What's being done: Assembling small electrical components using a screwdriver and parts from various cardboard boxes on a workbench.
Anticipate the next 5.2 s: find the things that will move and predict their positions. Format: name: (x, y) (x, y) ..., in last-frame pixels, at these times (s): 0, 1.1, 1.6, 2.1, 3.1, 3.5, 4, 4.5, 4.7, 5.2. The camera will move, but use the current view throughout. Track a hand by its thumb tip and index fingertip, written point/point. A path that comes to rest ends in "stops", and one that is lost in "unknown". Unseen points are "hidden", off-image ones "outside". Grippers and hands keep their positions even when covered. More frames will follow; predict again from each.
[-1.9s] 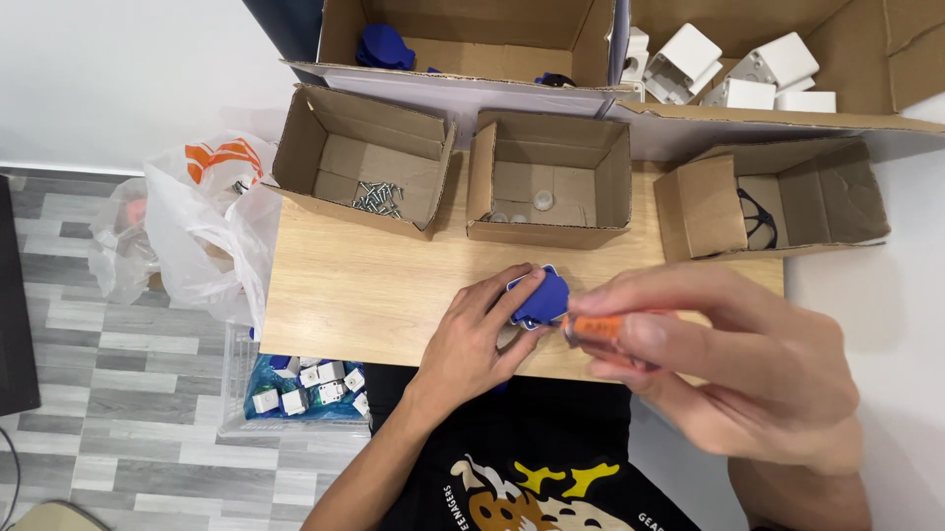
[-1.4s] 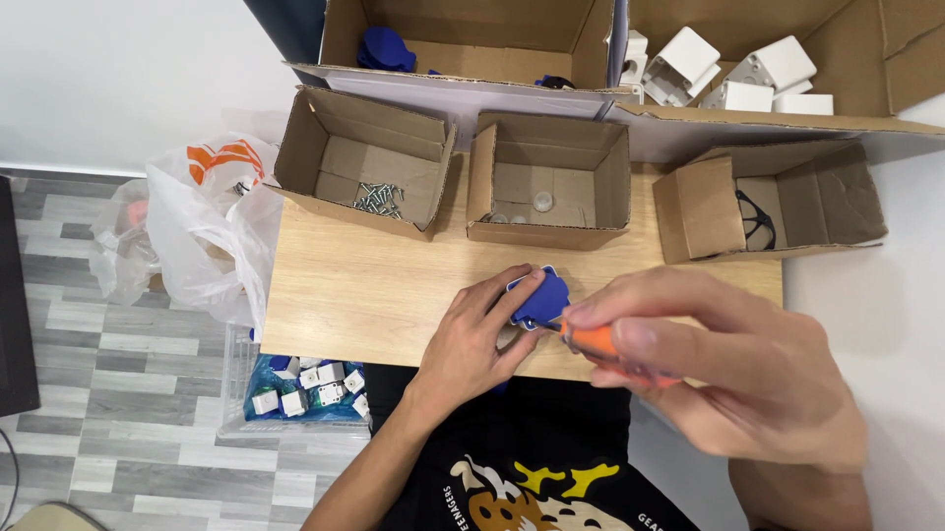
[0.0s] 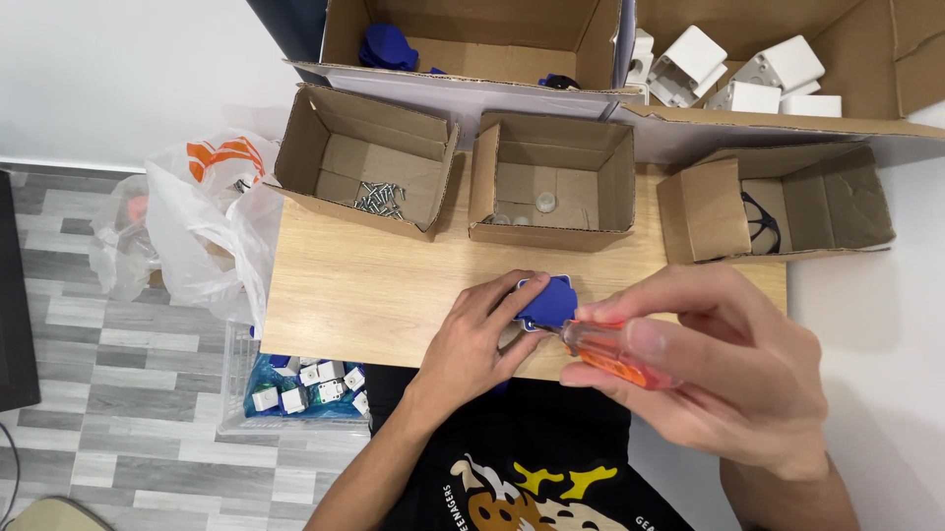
orange-handled screwdriver: (585, 339) (589, 348) (699, 308) (702, 317) (632, 397) (623, 392) (620, 398) (580, 400) (598, 388) (582, 381)
small silver screw: hidden hidden hidden hidden hidden hidden (388, 189) (463, 322) stops
left hand: (549, 332)/(543, 278) (552, 338)/(547, 282) (504, 347)/(499, 284) (385, 196)/(389, 196) (375, 193)/(379, 182) (374, 189)/(391, 189) (383, 185)/(389, 181) (457, 334)/(463, 318) stops
right hand: (577, 381)/(630, 333) (604, 376)/(666, 373) (753, 323)/(803, 285) (735, 351)/(708, 320) (600, 445)/(589, 407) (596, 445)/(580, 408) (627, 430)/(573, 410) (604, 429)/(586, 389) (618, 423)/(613, 379) (601, 411)/(597, 372)

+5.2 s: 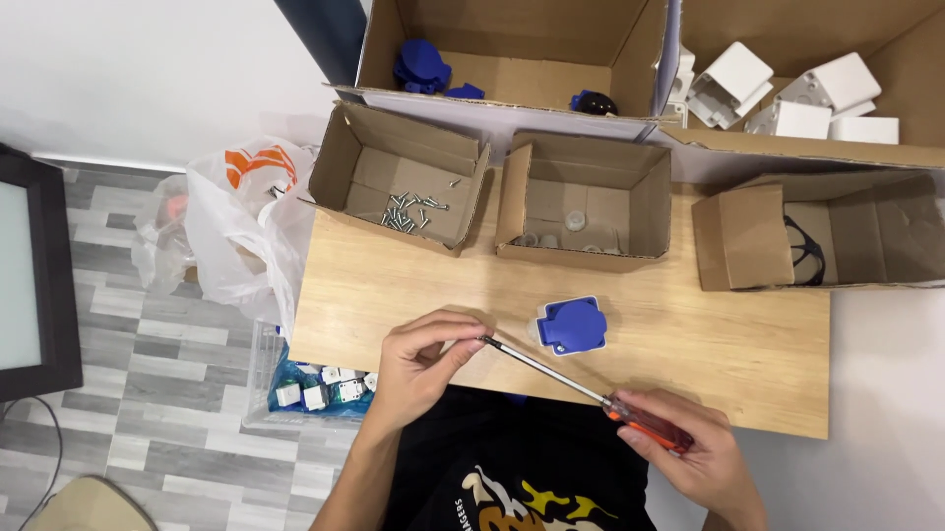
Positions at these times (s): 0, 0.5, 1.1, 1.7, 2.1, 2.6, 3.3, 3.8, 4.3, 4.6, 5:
orange-handled screwdriver: (605, 403) (616, 404) (664, 419) (716, 437) (804, 448) (787, 401) (705, 372) (707, 377) (704, 375) (707, 364) (705, 362)
small silver screw: (481, 338) (488, 338) (509, 362) (538, 416) (592, 393) (604, 343) stops
left hand: (483, 345)/(489, 331) (489, 347)/(495, 334) (506, 370)/(514, 357) (532, 430)/(540, 415) (546, 369)/(536, 325) (600, 364)/(591, 313) (596, 351)/(593, 315) stops
right hand: (624, 434)/(621, 394) (635, 436)/(637, 402) (702, 458)/(746, 434) (789, 469)/(888, 434) (925, 515)/outside (899, 474)/outside (750, 434)/outside (681, 420)/(913, 430) (708, 408)/(856, 376) (781, 402)/(933, 352) (795, 418)/(924, 381)

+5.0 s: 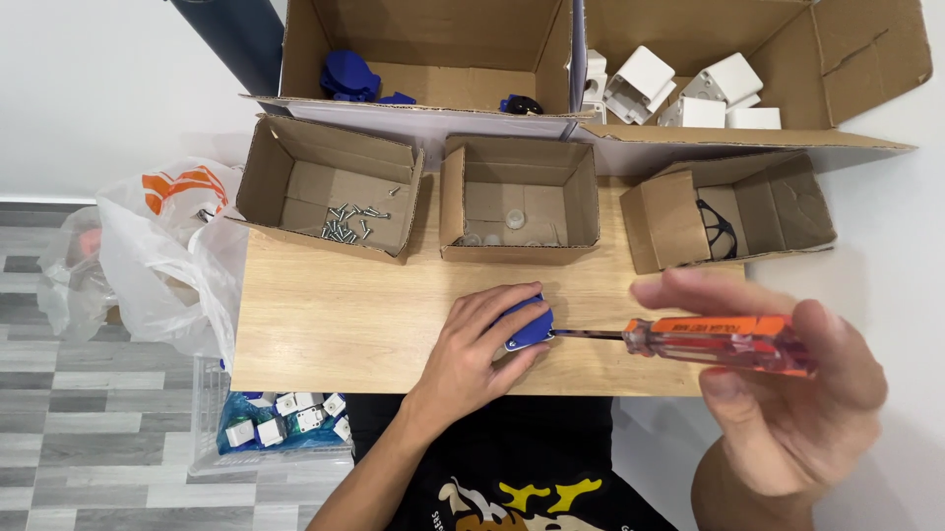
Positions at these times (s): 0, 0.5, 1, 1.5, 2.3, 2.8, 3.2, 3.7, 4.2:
orange-handled screwdriver: (644, 336) (637, 343) (644, 349) (644, 348) (627, 342) (630, 347) (628, 355) stops
right hand: (726, 377)/(816, 325) (696, 381)/(793, 342) (662, 397)/(804, 350) (654, 389)/(820, 341) (676, 365)/(774, 318) (683, 388)/(789, 346) (629, 403)/(774, 360) (611, 399)/(755, 380) (619, 405)/(764, 388)

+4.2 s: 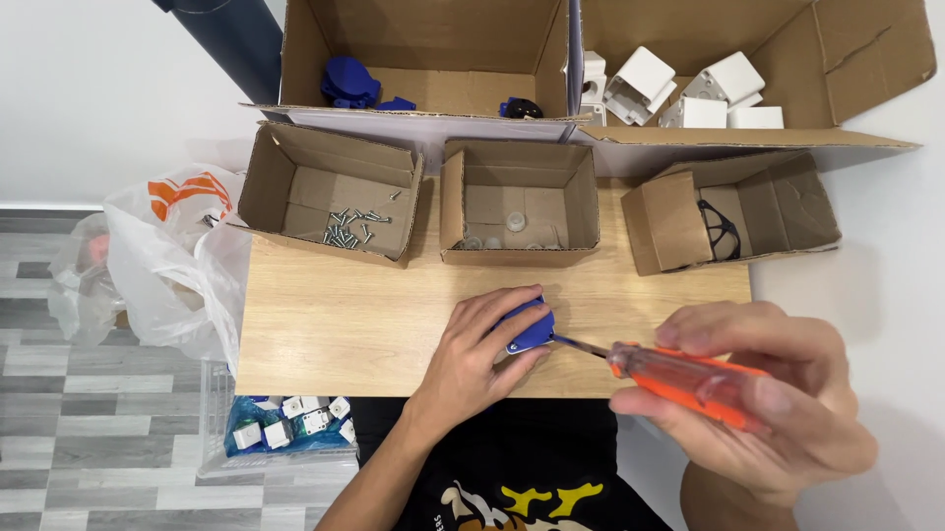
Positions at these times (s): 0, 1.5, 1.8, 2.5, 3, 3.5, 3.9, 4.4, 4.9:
orange-handled screwdriver: (626, 360) (616, 351) (618, 346) (616, 341) (610, 350) (613, 343) (624, 338) (717, 282) (764, 244)
blue-lidded white socket: (526, 326) (525, 326) (525, 326) (526, 325) (524, 325) (524, 324) (527, 327) (549, 326) (547, 315)
small silver screw: (551, 338) (554, 337) (556, 337) (556, 336) (557, 338) (550, 340) (540, 343) (608, 317) (639, 295)
right hand: (617, 406)/(759, 389) (631, 388)/(707, 360) (635, 374)/(749, 358) (649, 373)/(738, 356) (606, 371)/(705, 355) (641, 354)/(688, 319) (679, 341)/(711, 321) (745, 260)/(725, 210) (768, 282)/(759, 228)

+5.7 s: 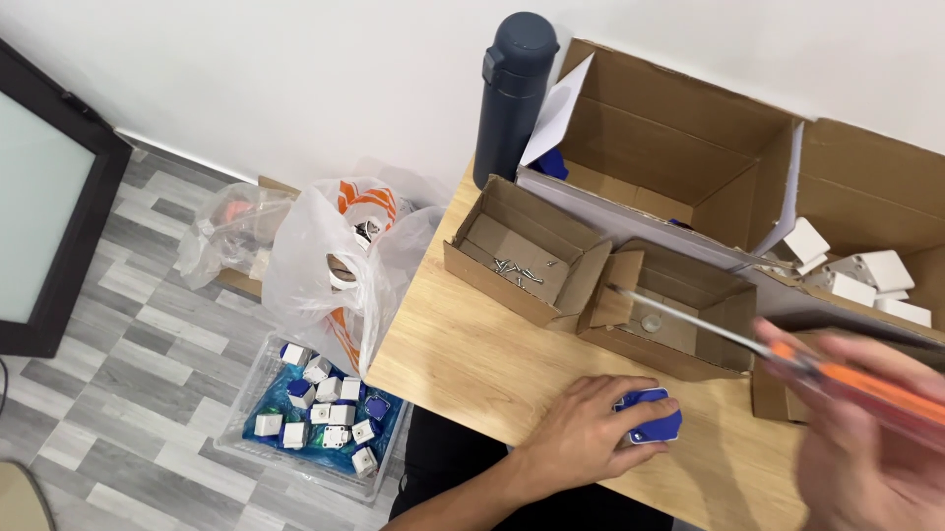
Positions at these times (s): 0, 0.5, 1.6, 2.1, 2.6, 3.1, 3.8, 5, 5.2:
orange-handled screwdriver: (783, 354) (608, 275) (707, 461) (688, 480) (632, 486) (623, 488) (615, 489) (621, 505) (643, 512)
small silver screw: hidden hidden (560, 390) (573, 403) (540, 385) (513, 375) (509, 371) (513, 377) (528, 397)
left hand: (663, 450)/(672, 405) (662, 449)/(662, 409) (569, 408)/(576, 373) (571, 402)/(578, 396) (536, 387)/(541, 375) (505, 368)/(514, 359) (497, 360)/(507, 351) (505, 373)/(514, 367) (526, 397)/(532, 383)
right hand: (834, 394)/(885, 358) (610, 291)/(635, 266) (753, 495)/(781, 478) (783, 527)/(723, 485) (666, 526)/(658, 503) (648, 527)/(651, 515) (632, 525)/(636, 520) outside outside

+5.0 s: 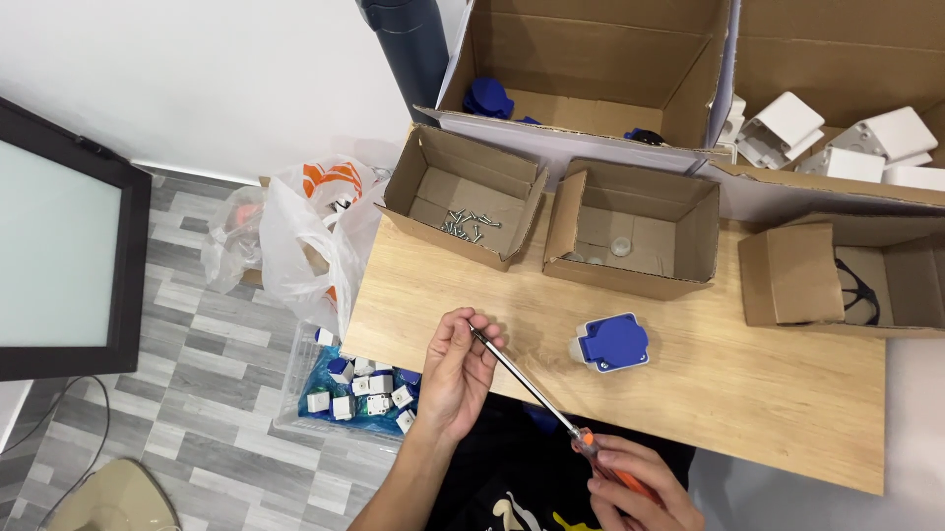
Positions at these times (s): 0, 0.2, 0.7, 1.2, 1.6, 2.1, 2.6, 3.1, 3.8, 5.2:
orange-handled screwdriver: (577, 434) (603, 438) (668, 501) (552, 491) (490, 489) (451, 378) (615, 359) (638, 358) (636, 332) (630, 344)
blue-lidded white socket: (611, 342) (611, 342) (611, 342) (611, 342) (611, 342) (625, 350) stops
small silver screw: (470, 326) (481, 342) (530, 459) (537, 505) outside (576, 445) (649, 426) (630, 419) (636, 414) (626, 405)
left hand: (462, 323)/(469, 316) (479, 343)/(483, 329) (523, 446)/(534, 415) (562, 510)/(555, 437) (492, 483)/(443, 426) (473, 356)/(308, 326) (632, 368)/(610, 275) (655, 385)/(676, 291) (671, 317)/(617, 264) (707, 304)/(626, 257)
right hand: (590, 482)/(583, 479) (623, 470)/(635, 476) outside/(816, 521) (537, 515)/(558, 481) (587, 388)/(655, 311) (598, 379)/(618, 317) stops

